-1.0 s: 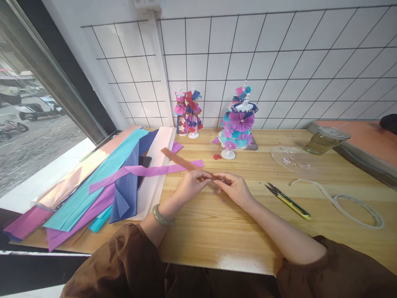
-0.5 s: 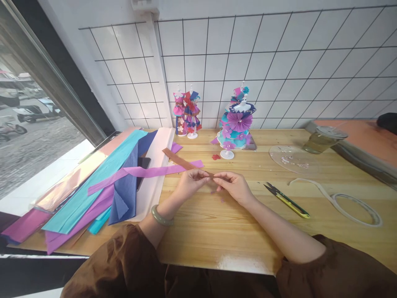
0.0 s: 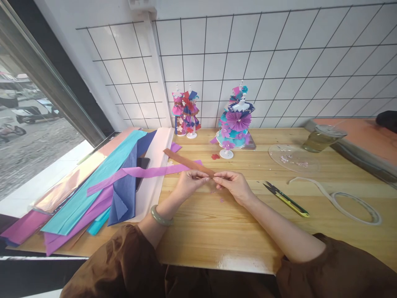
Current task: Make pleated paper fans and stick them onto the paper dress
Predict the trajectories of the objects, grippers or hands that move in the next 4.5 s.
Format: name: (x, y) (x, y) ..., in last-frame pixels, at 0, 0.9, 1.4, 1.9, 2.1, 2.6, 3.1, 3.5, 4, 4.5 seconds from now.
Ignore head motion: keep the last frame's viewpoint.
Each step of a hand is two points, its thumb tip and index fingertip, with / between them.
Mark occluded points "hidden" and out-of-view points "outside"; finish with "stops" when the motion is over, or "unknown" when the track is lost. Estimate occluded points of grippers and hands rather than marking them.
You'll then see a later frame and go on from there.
left hand: (210, 179)/(209, 178) (211, 180)/(207, 166) (210, 180)/(207, 169) (209, 180)/(210, 173) (209, 180)/(213, 178) (209, 179)/(213, 177) (208, 180)/(213, 179) (208, 181)/(211, 179) (208, 181)/(211, 180) (210, 183)/(211, 174)

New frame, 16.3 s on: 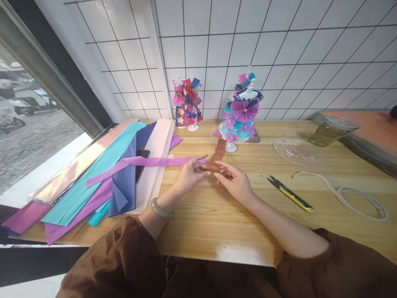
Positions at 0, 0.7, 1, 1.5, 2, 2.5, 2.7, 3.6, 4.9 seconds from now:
yellow and black thread snips: (291, 194) (291, 194) (291, 194) (291, 194) (291, 194) (280, 191) (249, 190) (221, 181) (220, 181)
left hand: (213, 174)/(208, 156) (211, 171)/(206, 155) (213, 175)/(210, 160) (212, 172)/(212, 170) (206, 167)/(207, 167) (206, 168)/(208, 168) (206, 168)/(207, 169) (210, 173)/(211, 173) (211, 175)/(211, 175)
right hand: (216, 174)/(215, 163) (218, 174)/(215, 164) (219, 171)/(219, 161) (217, 169)/(220, 156) (240, 175)/(238, 162) (289, 201)/(279, 193) (254, 187)/(246, 185) (222, 174)/(217, 183) (222, 175)/(219, 185)

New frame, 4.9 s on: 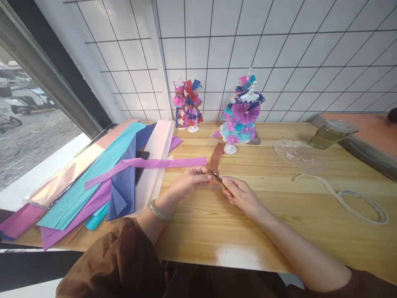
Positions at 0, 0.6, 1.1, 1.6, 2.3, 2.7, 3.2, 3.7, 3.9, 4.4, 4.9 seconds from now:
yellow and black thread snips: (223, 185) (224, 185) (226, 181) (233, 184) (237, 185) stops
small pleated brown paper piece: hidden (209, 175) (211, 175) (219, 179) (219, 178) (220, 177) (219, 177) (224, 179) (223, 179) (219, 179) (218, 179)
left hand: (213, 178)/(213, 178) (213, 180)/(214, 179) (214, 181)/(216, 181) (218, 183)/(222, 181) (219, 184)/(213, 175) (220, 183)/(217, 180) (220, 184)/(217, 181) (219, 181)/(217, 181) (220, 182)/(218, 181) (221, 185)/(220, 179) (221, 184)/(221, 182)
right hand: (223, 178)/(220, 188) (224, 177)/(221, 187) (226, 184)/(223, 180) (221, 193)/(220, 175) (227, 184)/(222, 179) (227, 185)/(223, 181) (226, 185)/(222, 183) (227, 184)/(225, 179) (227, 184)/(224, 177) (227, 184)/(224, 185) (228, 184)/(223, 183)

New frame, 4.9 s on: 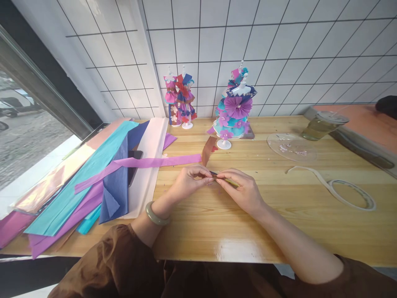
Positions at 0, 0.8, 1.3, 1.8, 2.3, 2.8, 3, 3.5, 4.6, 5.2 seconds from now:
yellow and black thread snips: (229, 181) (222, 177) (230, 181) (218, 176) (219, 176) (217, 176) (218, 176) (215, 175) (216, 175) (222, 181)
left hand: (214, 180)/(214, 179) (214, 181)/(213, 177) (215, 182)/(214, 177) (214, 183)/(213, 177) (215, 183)/(211, 177) (214, 185)/(211, 178) (216, 185)/(214, 174) (215, 182)/(216, 181) (216, 182)/(215, 180) (217, 185)/(217, 171)
right hand: (221, 180)/(217, 179) (220, 181)/(219, 171) (219, 182)/(217, 170) (221, 180)/(220, 167) (219, 183)/(218, 167) (221, 180)/(219, 168) (221, 180)/(220, 168) (220, 182)/(219, 167) (220, 182)/(218, 171) (222, 179)/(222, 169)

